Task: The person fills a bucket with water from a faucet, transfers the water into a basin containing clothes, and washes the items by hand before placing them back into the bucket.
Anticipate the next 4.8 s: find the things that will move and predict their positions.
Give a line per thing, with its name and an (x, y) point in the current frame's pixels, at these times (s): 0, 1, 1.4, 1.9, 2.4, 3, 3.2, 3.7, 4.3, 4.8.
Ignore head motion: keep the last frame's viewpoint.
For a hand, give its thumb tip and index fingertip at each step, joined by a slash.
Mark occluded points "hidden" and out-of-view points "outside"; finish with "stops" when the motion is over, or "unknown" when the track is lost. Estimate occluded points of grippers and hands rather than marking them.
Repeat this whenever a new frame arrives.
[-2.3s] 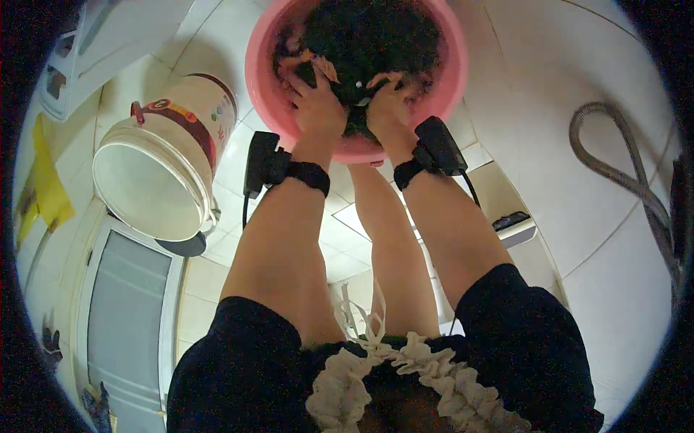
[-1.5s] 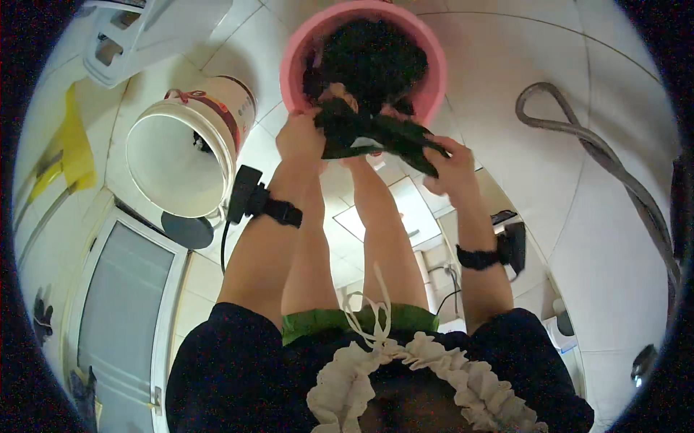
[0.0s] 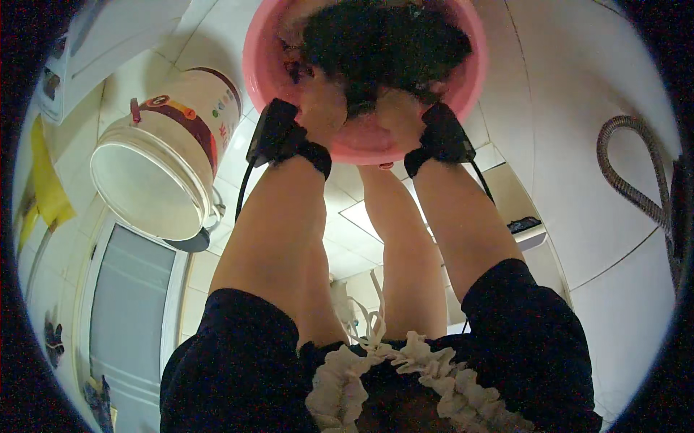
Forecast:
dark green buttoned top with peach trim: (363, 74) (368, 207) (380, 238) (398, 286) (433, 280) (371, 240) (364, 236) (412, 235) (456, 235) (458, 340)
left hand: (334, 94)/(337, 74) (358, 264)/(362, 237) (328, 262)/(368, 237) (406, 258)/(415, 257) (422, 302)/(438, 291) (357, 199)/(390, 175) (380, 238)/(377, 194) (408, 302)/(379, 218) (473, 216)/(442, 182) (388, 364)/(395, 331)
right hand: (386, 101)/(382, 89) (378, 203)/(400, 156) (377, 246)/(401, 218) (373, 346)/(394, 311) (453, 234)/(466, 182) (433, 278)/(455, 250) (468, 235)/(458, 170) (514, 145)/(489, 86) (530, 188)/(472, 171) (520, 351)/(594, 302)

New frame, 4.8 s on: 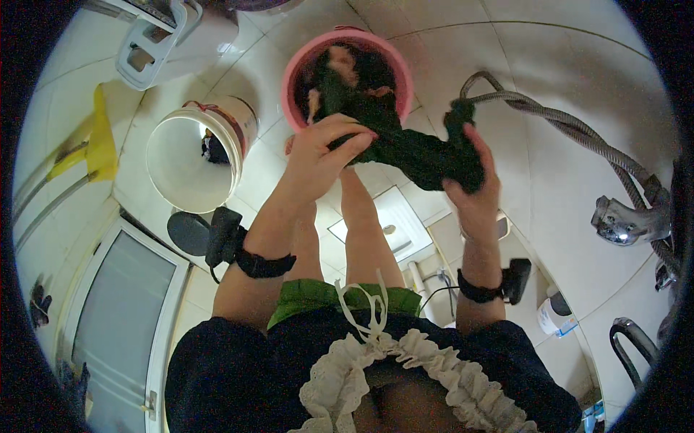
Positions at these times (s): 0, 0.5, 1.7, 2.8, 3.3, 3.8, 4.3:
dark green buttoned top with peach trim: (393, 141) (349, 91) (362, 118) (351, 131) (350, 175) (344, 151) (344, 150)
left hand: (365, 142)/(365, 132) (346, 116)/(342, 70) (335, 134)/(330, 125) (366, 180)/(344, 163) (309, 165)/(355, 160) (353, 152)/(362, 142) (359, 149)/(350, 137)
right hand: (445, 175)/(463, 129) (375, 120)/(382, 88) (383, 143)/(392, 116) (377, 149)/(345, 151) (372, 204)/(356, 200) (340, 216)/(348, 208) (377, 172)/(353, 175)

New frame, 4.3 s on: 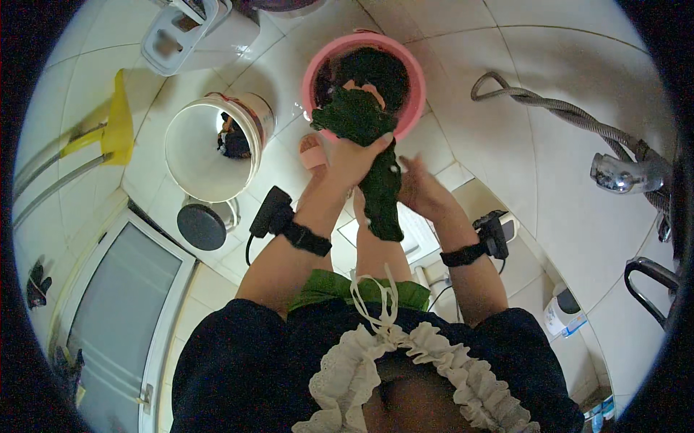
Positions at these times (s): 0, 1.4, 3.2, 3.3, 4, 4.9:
dark green buttoned top with peach trim: (367, 141) (383, 176) (195, 219) (189, 217) (228, 136) (228, 136)
dark green trousers: (377, 71) (377, 71) (377, 71) (377, 71) (373, 79) (393, 133)
left hand: (384, 137)/(373, 128) (383, 119)/(370, 120) (128, 266)/(129, 251) (128, 262)/(129, 250) (284, 178)/(279, 168) (382, 132)/(378, 124)
right hand: (402, 156)/(377, 162) (379, 157)/(375, 162) (220, 262)/(207, 236) (213, 255)/(200, 228) (385, 98)/(383, 79) (420, 144)/(412, 138)

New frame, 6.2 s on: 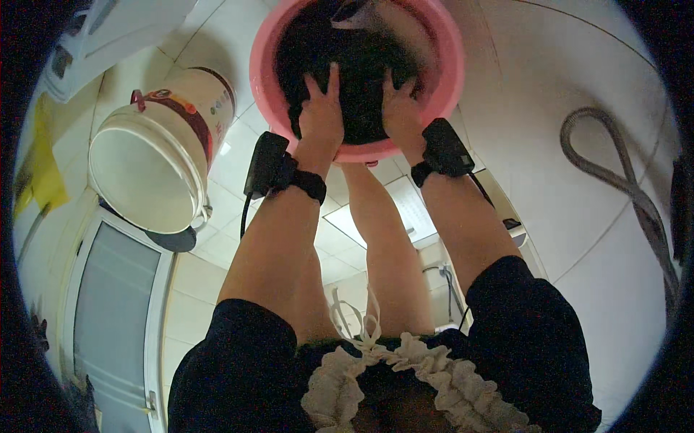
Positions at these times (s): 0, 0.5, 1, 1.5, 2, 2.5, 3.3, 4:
dark green trousers: (356, 92) (360, 97) (390, 178) (425, 220) (414, 325) (409, 184) (478, 349) (354, 195)
left hand: (327, 110)/(330, 68) (332, 98)/(332, 90) (308, 192)/(297, 145) (317, 241)/(316, 202) (248, 398)/(220, 410) (384, 356)/(395, 325) (346, 172)/(366, 172) (390, 303)/(380, 266)
right hand: (390, 95)/(388, 70) (387, 91)/(385, 86) (502, 265)/(516, 237) (525, 353)/(559, 334) (591, 378)/(589, 359) (455, 275)/(487, 216) outside (400, 235)/(356, 213)

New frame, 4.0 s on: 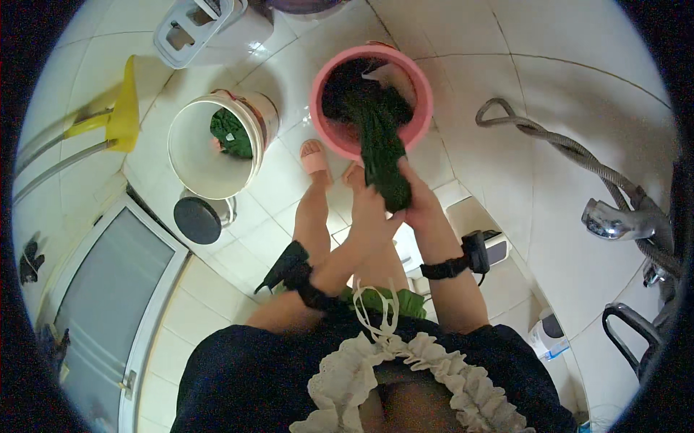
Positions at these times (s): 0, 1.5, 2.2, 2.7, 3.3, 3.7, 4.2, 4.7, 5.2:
dark green trousers: (381, 146) (373, 132) (379, 173) (373, 137) (377, 159) (386, 160) (378, 143) (385, 155) (392, 149)
left hand: (400, 211)/(393, 188) (358, 107)/(355, 99) (359, 139)/(399, 147) (389, 134)/(381, 140) (396, 145)/(379, 150) (342, 131)/(378, 136) (383, 130)/(381, 126) (384, 114)/(380, 132) (352, 108)/(384, 107)
right hand: (403, 160)/(380, 160) (389, 128)/(389, 126) (419, 192)/(399, 181) (372, 183)/(376, 174) (395, 134)/(379, 142) (396, 148)/(383, 162) (365, 173)/(376, 161) (383, 147)/(387, 133) (411, 153)/(385, 165)

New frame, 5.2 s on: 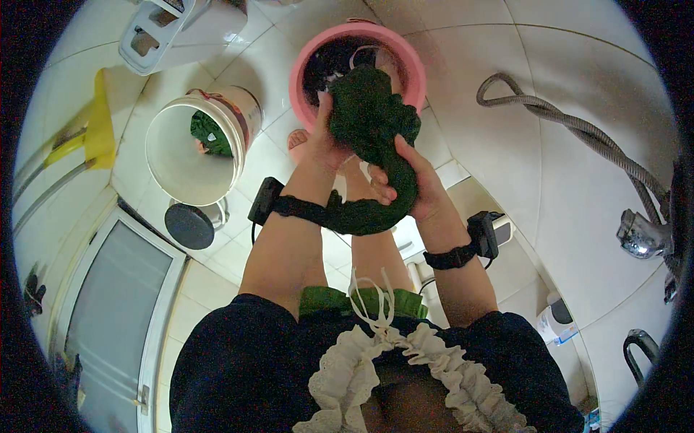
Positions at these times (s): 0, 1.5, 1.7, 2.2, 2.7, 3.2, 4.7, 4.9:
dark green trousers: (376, 135) (330, 107) (343, 104) (365, 109) (424, 142) (377, 132) (360, 98) (368, 105)
left hand: (325, 92)/(364, 87) (194, 159)/(214, 123) (254, 128)/(268, 100) (414, 184)/(411, 161) (420, 222)/(412, 213) (312, 146)/(321, 112) (331, 91)/(330, 83) (323, 101)/(323, 84)
right hand: (399, 137)/(370, 154) (508, 102)/(505, 94) (451, 106)/(455, 87) (417, 139)/(413, 114) (503, 208)/(515, 191) (464, 153)/(457, 140) (385, 105)/(388, 97) (419, 115)/(420, 113)

